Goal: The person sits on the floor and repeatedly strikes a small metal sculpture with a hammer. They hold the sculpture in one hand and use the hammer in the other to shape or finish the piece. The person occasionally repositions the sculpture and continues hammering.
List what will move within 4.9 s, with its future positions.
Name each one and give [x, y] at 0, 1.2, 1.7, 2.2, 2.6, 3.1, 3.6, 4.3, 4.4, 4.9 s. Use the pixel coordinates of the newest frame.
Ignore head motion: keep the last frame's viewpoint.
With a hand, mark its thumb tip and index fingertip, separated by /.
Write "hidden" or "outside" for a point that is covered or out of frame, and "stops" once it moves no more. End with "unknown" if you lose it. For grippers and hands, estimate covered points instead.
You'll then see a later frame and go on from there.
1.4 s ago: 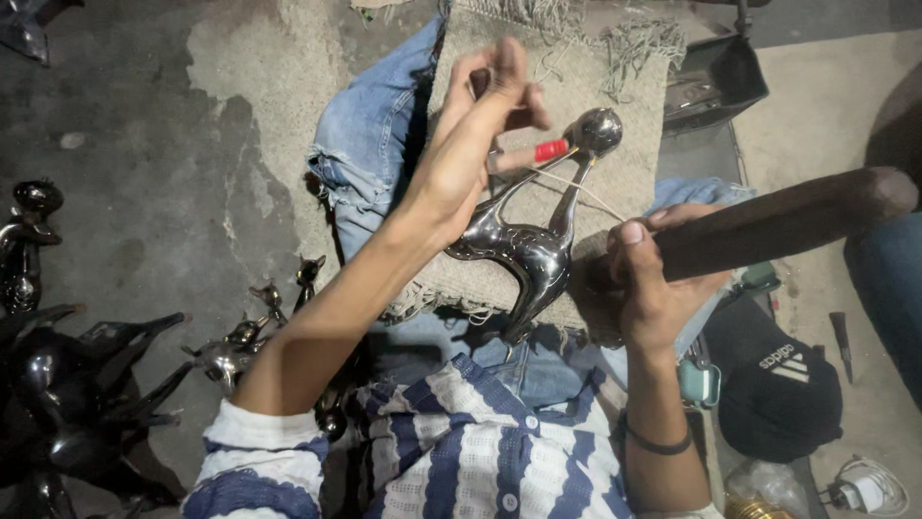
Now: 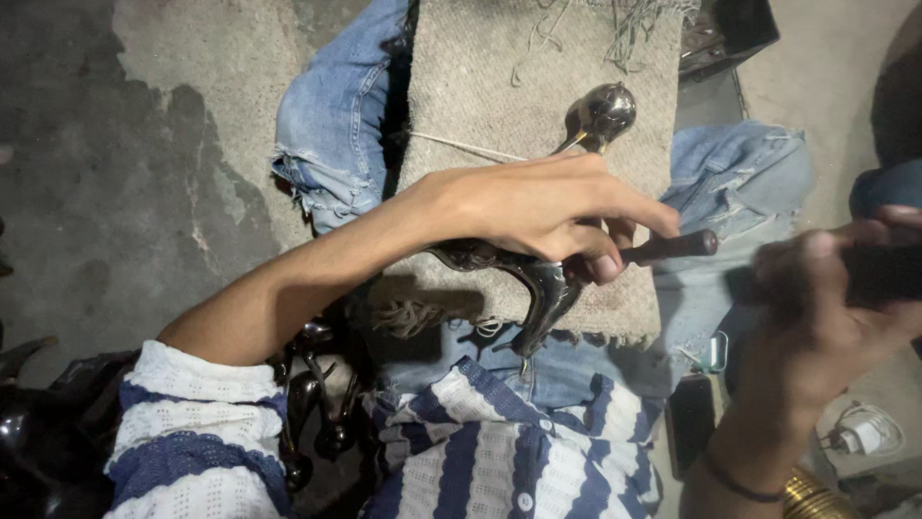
wooden striking stick: [864, 274] [851, 191] [838, 214] [913, 298] [818, 194] [772, 167] [727, 55] [668, 46] [688, 30] [647, 87]
metal chisel with red band: [651, 251] [696, 175] [707, 204] [709, 316] [684, 235] [665, 251] [637, 232] [570, 197] [571, 196] [597, 211]
shiny dark metal animal sculpture with ball base: [536, 274] [584, 197] [589, 216] [603, 344] [604, 301] [627, 331] [634, 309] [589, 263] [594, 263] [618, 284]
left hand: [612, 247]/[677, 226] [662, 188]/[698, 187] [669, 209]/[726, 200] [680, 321]/[739, 299] [653, 248]/[690, 218] [653, 267]/[672, 215] [643, 252]/[641, 248] [592, 205]/[572, 212] [598, 203]/[574, 208] [625, 223]/[598, 219]
right hand: [796, 260]/[865, 234] [744, 214]/[821, 174] [792, 206]/[888, 173] [792, 323]/[865, 272] [790, 243]/[854, 162] [800, 215]/[807, 132] [743, 151]/[752, 57] [702, 111]/[691, 13] [717, 95]/outside [723, 123]/[672, 70]

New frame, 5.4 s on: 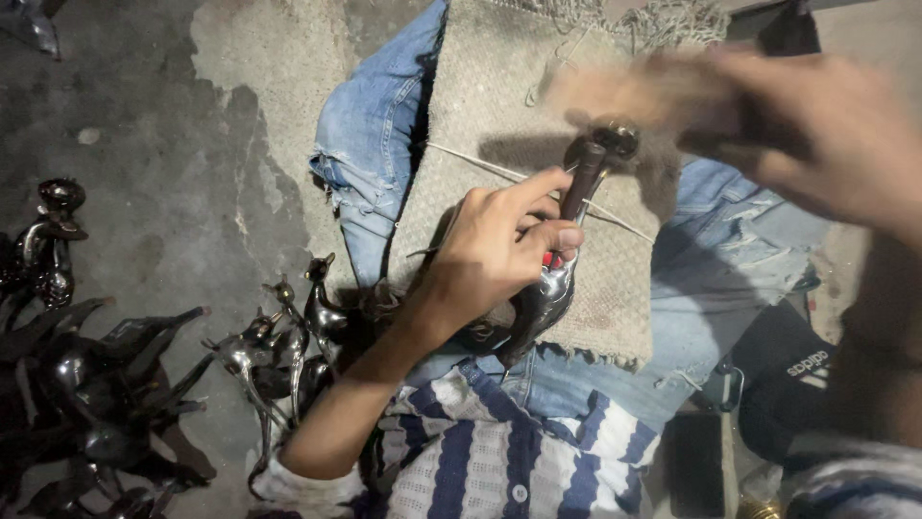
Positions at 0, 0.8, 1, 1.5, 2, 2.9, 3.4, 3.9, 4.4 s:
wooden striking stick: [655, 98] [686, 216] [757, 279] [735, 237] [666, 291] [670, 220] [523, 158] [464, 245] [680, 201]
metal chisel with red band: [572, 209] [572, 248] [570, 237] [559, 288] [581, 307] [537, 303] [476, 307] [436, 321] [510, 282]
shiny dark metal animal sculpture with ball base: [547, 288] [537, 327] [526, 322] [481, 324] [499, 338] [517, 383] [492, 387] [464, 389] [473, 358]
left hand: [571, 226]/[580, 184] [567, 263]/[592, 232] [570, 271]/[589, 239] [529, 293]/[582, 280] [538, 308]/[590, 297] [517, 319]/[537, 295] [480, 327]/[479, 317] [459, 341]/[452, 337] [497, 306]/[522, 278]
right hand: [691, 154]/[670, 68] [667, 269]/[699, 203] [643, 270]/[691, 234] [698, 273]/[710, 260] [667, 303]/[694, 254] [673, 265]/[659, 201] [592, 232]/[545, 184] [535, 231]/[500, 197] [605, 274]/[649, 210]

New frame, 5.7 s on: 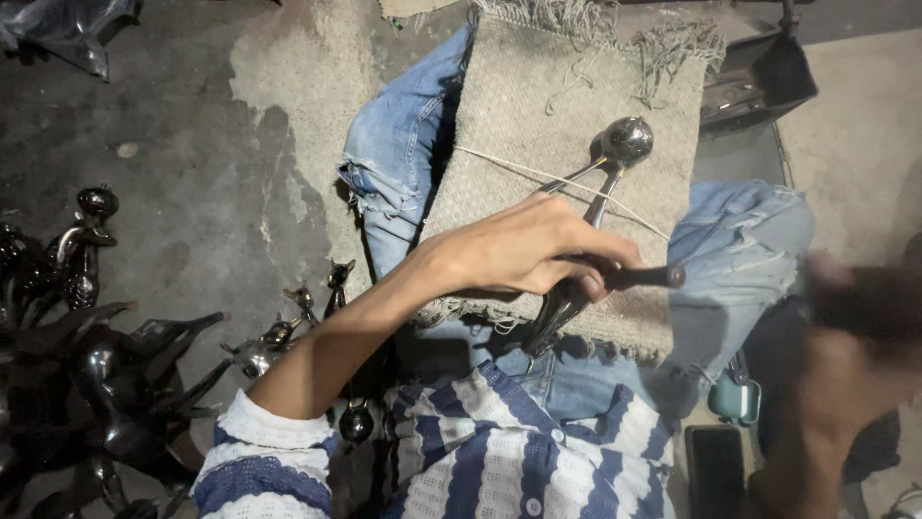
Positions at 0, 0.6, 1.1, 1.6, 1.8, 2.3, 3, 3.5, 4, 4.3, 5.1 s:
wooden striking stick: [872, 303] [731, 316] [835, 238] [727, 72] [763, 3] [648, 104] [732, 85] [738, 148] [793, 161] [880, 128] [797, 210]
metal chisel with red band: [622, 278] [617, 295] [590, 197] [606, 204] [599, 203] [596, 196] [623, 195] [653, 203] [683, 214] [702, 225] [704, 236]
shiny dark metal animal sculpture with ball base: [566, 294] [561, 300] [599, 279] [634, 289] [627, 289] [599, 289] [601, 290] [605, 292] [617, 293] [633, 294] [627, 294]
left hand: [600, 293]/[620, 281] [584, 293]/[619, 294] [613, 231]/[596, 207] [639, 219]/[608, 204] [632, 219]/[601, 203] [618, 221]/[608, 195] [633, 229]/[628, 193] [652, 237]/[662, 191] [671, 246]/[691, 205] [685, 250]/[707, 223] [661, 248]/[710, 233]
right hand: [807, 292]/[821, 269] [746, 336]/[765, 290] [751, 252]/[785, 241] [735, 141]/[780, 45] [716, 75]/outside [715, 126]/[667, 52] [754, 149]/[734, 54] [754, 202]/[738, 116] [798, 221]/[804, 130] [800, 229]/[809, 148] [819, 271]/[832, 196]

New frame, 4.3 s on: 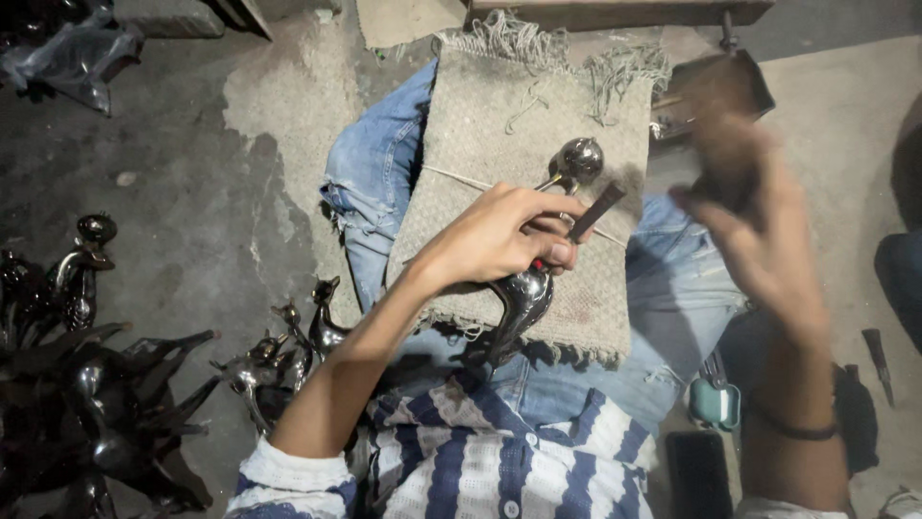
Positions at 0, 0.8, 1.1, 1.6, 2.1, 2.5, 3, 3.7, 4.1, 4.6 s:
wooden striking stick: [723, 137] [677, 212] [674, 214] [665, 316] [476, 380] [620, 373] [735, 307] [709, 296] [722, 233] [594, 211]
metal chisel with red band: [582, 226] [588, 237] [594, 246] [439, 173] [408, 259] [451, 280] [508, 240] [566, 287] [557, 265] [489, 263]
shiny dark metal animal sculpture with ball base: [524, 290] [522, 291] [528, 293] [517, 265] [497, 267] [520, 293] [509, 290] [547, 306] [544, 304] [513, 304]
left hand: [568, 249]/[589, 225] [553, 249]/[593, 234] [563, 258]/[594, 248] [464, 201]/[463, 182] [397, 282]/[410, 260] [439, 300]/[453, 279] [504, 275]/[525, 242] [543, 303]/[590, 270] [521, 284]/[559, 248] [488, 278]/[489, 251]
right hand: [677, 228]/[670, 156] [702, 266]/[700, 198] [700, 270]/[696, 201] [598, 354]/[617, 317] [499, 390]/[506, 360] [582, 401]/[598, 367] [684, 290]/[721, 286] [643, 325]/[673, 275] [658, 280]/[689, 235] [659, 239]/[614, 175]

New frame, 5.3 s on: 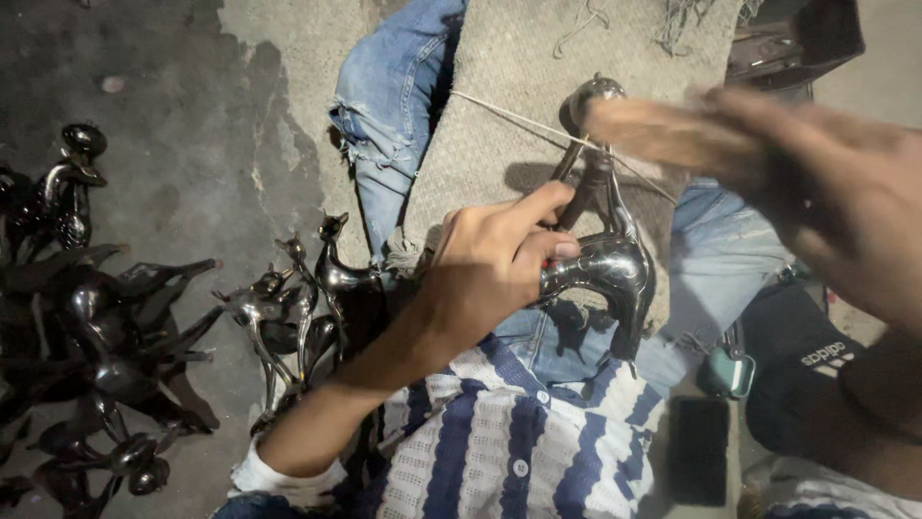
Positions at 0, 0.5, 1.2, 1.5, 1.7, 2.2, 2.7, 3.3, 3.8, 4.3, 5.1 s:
wooden striking stick: [699, 147] [743, 234] [635, 314] [795, 322] [775, 269] [779, 288] [799, 287] [703, 295] [766, 286] [838, 196] [787, 16]
metal chisel with red band: [573, 211] [631, 234] [534, 165] [550, 97] [610, 166] [628, 211] [627, 230] [615, 231] [619, 214] [615, 173] [559, 139]
shiny dark metal animal sculpture with ball base: [605, 267] [633, 271] [616, 234] [600, 225] [595, 224] [602, 242] [607, 252] [598, 252] [604, 245] [596, 234] [603, 232]
left hand: [571, 227]/[574, 205] [588, 246]/[636, 224] [570, 168]/[570, 149] [572, 140]/[571, 110] [585, 199]/[626, 145] [587, 225]/[655, 197] [595, 239]/[643, 235] [578, 233]/[631, 227] [578, 211]/[623, 219] [570, 191]/[612, 163] [543, 163]/[572, 125]
right hand: [745, 182]/[717, 89] [734, 287]/[792, 199] [595, 330]/[636, 305] [702, 308]/[747, 286] [702, 269]/[745, 259] [708, 309]/[762, 295] [709, 305]/[804, 299] [653, 325]/[757, 286] [688, 310]/[793, 265] [730, 244]/[808, 148] [716, 82]/outside

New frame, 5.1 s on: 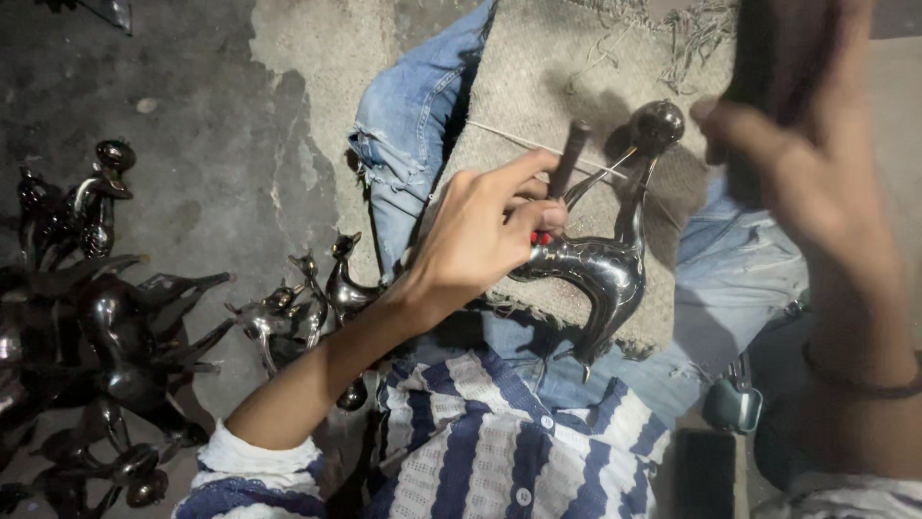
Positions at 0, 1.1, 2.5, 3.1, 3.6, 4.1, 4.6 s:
wooden striking stick: [771, 79] [618, 130] [830, 195] [720, 289] [832, 182] [519, 66] [570, 115]
metal chisel with red band: [560, 180] [485, 201] [619, 212] [634, 275] [501, 197] [491, 202] [510, 190]
shiny dark metal animal sculpture with ball base: [599, 270] [575, 266] [599, 279] [607, 290] [585, 267] [569, 262] [572, 258]
left hand: [544, 202]/[573, 167] [512, 224]/[503, 216] [579, 235]/[618, 194] [583, 266]/[617, 262] [514, 221]/[515, 216] [494, 215]/[498, 216] [526, 212]/[520, 203]
right hand: [707, 135]/[766, 36] [651, 159]/[587, 36] [731, 292]/[779, 216] [697, 351]/[790, 302] [713, 254]/[739, 225] [624, 122]/[596, 22] [660, 177]/[628, 66]

